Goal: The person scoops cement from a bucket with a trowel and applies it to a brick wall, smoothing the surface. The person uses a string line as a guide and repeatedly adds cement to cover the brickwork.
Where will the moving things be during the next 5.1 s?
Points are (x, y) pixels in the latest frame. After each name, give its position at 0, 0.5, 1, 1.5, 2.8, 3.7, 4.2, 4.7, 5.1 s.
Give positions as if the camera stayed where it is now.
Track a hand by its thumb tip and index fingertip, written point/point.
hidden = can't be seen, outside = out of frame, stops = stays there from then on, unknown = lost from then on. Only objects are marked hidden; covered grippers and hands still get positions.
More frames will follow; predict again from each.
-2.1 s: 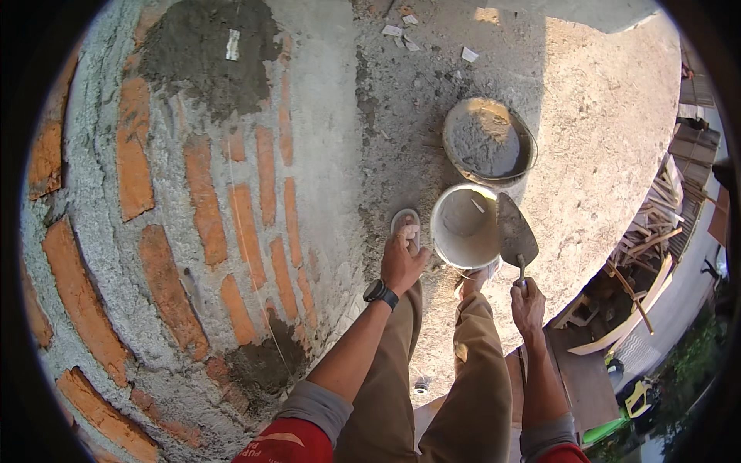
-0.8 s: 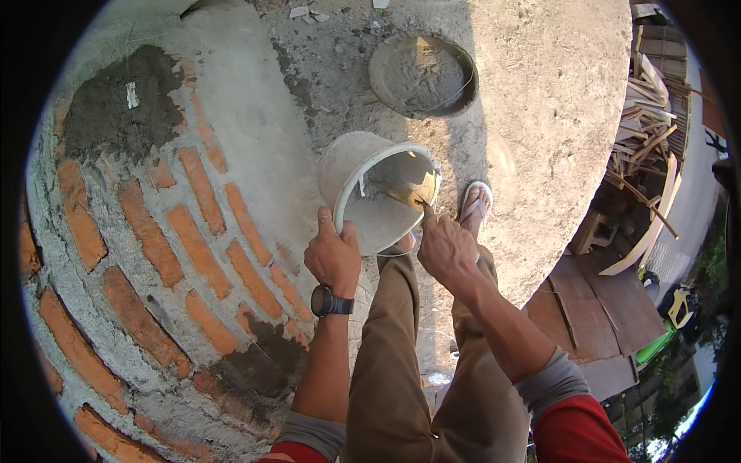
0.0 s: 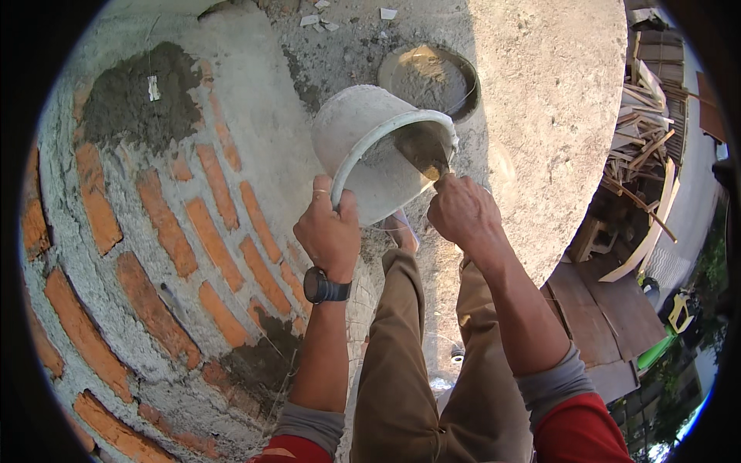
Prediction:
steel trowel: (426, 153) (429, 173) (440, 171) (407, 192) (231, 167) (377, 160) (374, 71) (219, 173) (413, 207)
white plastic bucket: (380, 155) (383, 154) (384, 175) (388, 176) (378, 231) (343, 175) (348, 214) (391, 234) (348, 221)
left hand: (341, 189)/(330, 186) (346, 185)/(329, 171) (349, 198)/(333, 186) (333, 208)/(325, 207) (357, 277)/(352, 280) (338, 250)/(318, 238) (346, 259)/(338, 259) (380, 286)/(373, 292) (355, 271)/(346, 275)
right hand: (443, 199)/(449, 198) (452, 216)/(459, 223) (455, 211)/(461, 221) (441, 222)/(444, 222) (284, 219)/(292, 200) (402, 202)/(415, 216) (397, 183)/(388, 185) (254, 238)/(263, 225) (454, 253)/(473, 264)

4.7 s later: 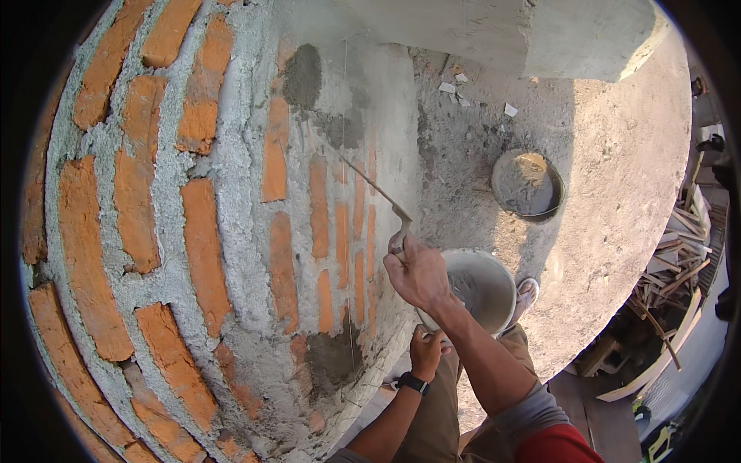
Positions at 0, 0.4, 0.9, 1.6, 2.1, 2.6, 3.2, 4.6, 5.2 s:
steel trowel: (382, 194) (498, 277) (480, 243) (373, 125) (496, 207) (418, 153) (382, 106) (394, 107) (384, 126)
white plastic bucket: (470, 292) (451, 270) (466, 250) (496, 275) (500, 274) (495, 270) stops
left hand: (444, 328)/(435, 331) (438, 309)/(428, 309) (432, 284)/(422, 286) (471, 310)/(465, 312) (482, 289)/(466, 287) (368, 272)/(355, 252) (373, 289)/(348, 257) (366, 286)/(347, 255) (367, 283)/(347, 256)
right hand: (392, 255)/(400, 248) (516, 317)/(523, 330) (497, 292)/(499, 304) (395, 187)/(403, 180) (504, 260)/(507, 262) (431, 193)/(441, 203) (401, 131)/(417, 155) (411, 141)/(416, 167) (406, 142)/(417, 164)

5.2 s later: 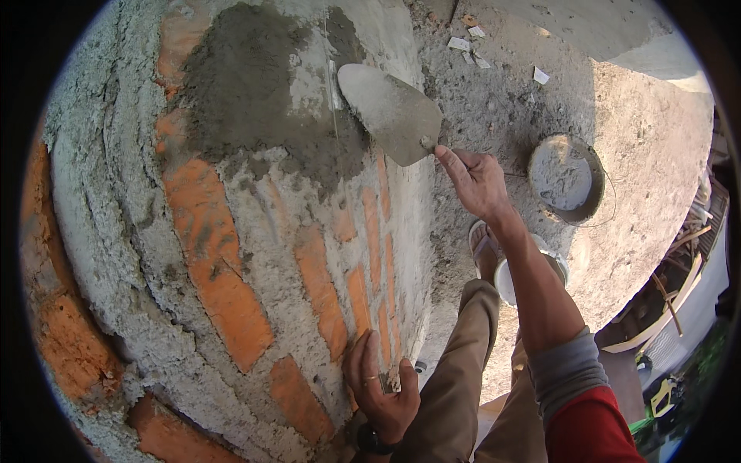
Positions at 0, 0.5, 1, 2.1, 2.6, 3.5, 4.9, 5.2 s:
steel trowel: (394, 115) (409, 111) (394, 89) (404, 173) (513, 158) (407, 98) (435, 105) (421, 96)
left hand: (403, 361)/(372, 334) (404, 361)/(373, 334) (408, 358)/(375, 327) (406, 361)/(378, 334) (410, 356)/(387, 332) (412, 370)/(379, 338) (409, 364)/(387, 338) (407, 362)/(388, 336)
right hand: (433, 144)/(443, 166) (443, 147)/(449, 167) (441, 124)/(453, 140) (455, 189)/(479, 206) (571, 210)/(576, 217) (451, 156)/(470, 166) (462, 161)/(474, 169) (456, 151)/(471, 162)

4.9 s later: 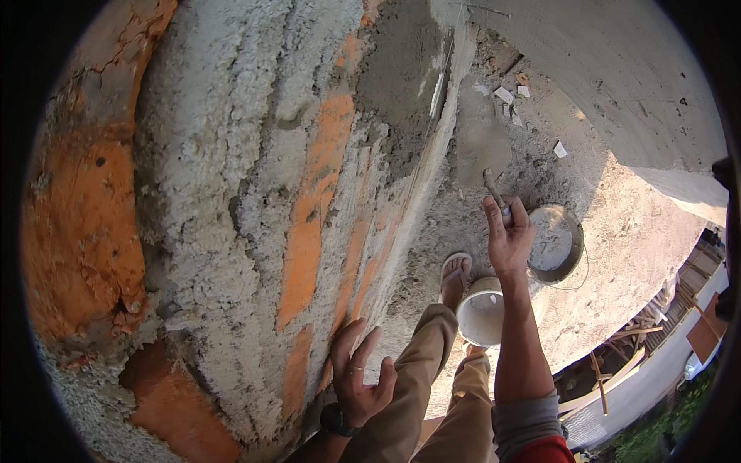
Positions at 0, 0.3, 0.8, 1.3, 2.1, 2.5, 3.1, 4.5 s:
steel trowel: (483, 145) (475, 132) (484, 187) (633, 205) (535, 360) (572, 310) (553, 239) hidden
white plastic bucket: (485, 313) (485, 313) (485, 313) (485, 313) (485, 313) (485, 313) (495, 302) (473, 373)
thin white string line: hidden hidden hidden hidden hidden hidden (344, 325) (349, 302)
left hand: (386, 360)/(376, 330) (385, 358)/(377, 329) (384, 356)/(371, 325) (431, 371)/(447, 362) (428, 391)/(428, 383) (439, 388)/(439, 380) (516, 322)/(497, 335) (338, 405)/(335, 407)
right hand: (487, 199)/(492, 209) (486, 189)/(491, 202) (497, 244)/(507, 250) (631, 257)/(630, 271) (519, 399)/(526, 394) (564, 363)/(573, 353) (579, 274)/(578, 251) (512, 323)/(504, 300)

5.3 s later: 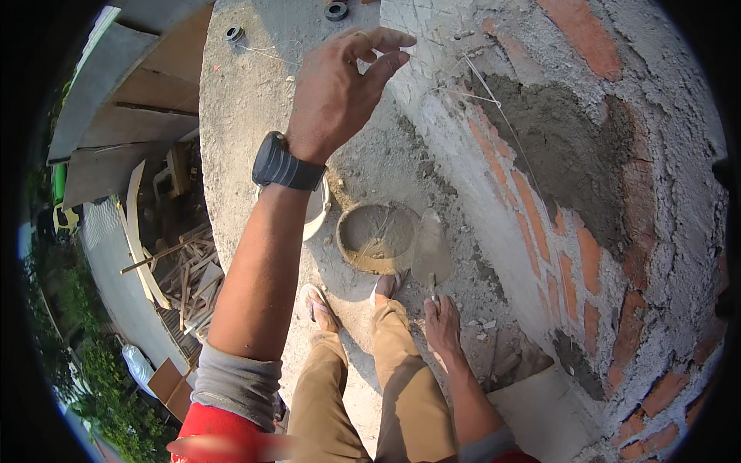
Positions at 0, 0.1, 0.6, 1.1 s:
steel trowel: (431, 255) (428, 261) (396, 251) (400, 248)
thin white string line: (446, 67) (435, 83) (506, 69) (506, 69)
left hand: (408, 59)/(410, 43) (363, 100)/(363, 83) (361, 256)/(348, 245) (337, 241)/(327, 232)
right hand: (425, 302)/(433, 301) (430, 307)/(439, 305) (407, 271)/(415, 270) (409, 278)/(418, 280)

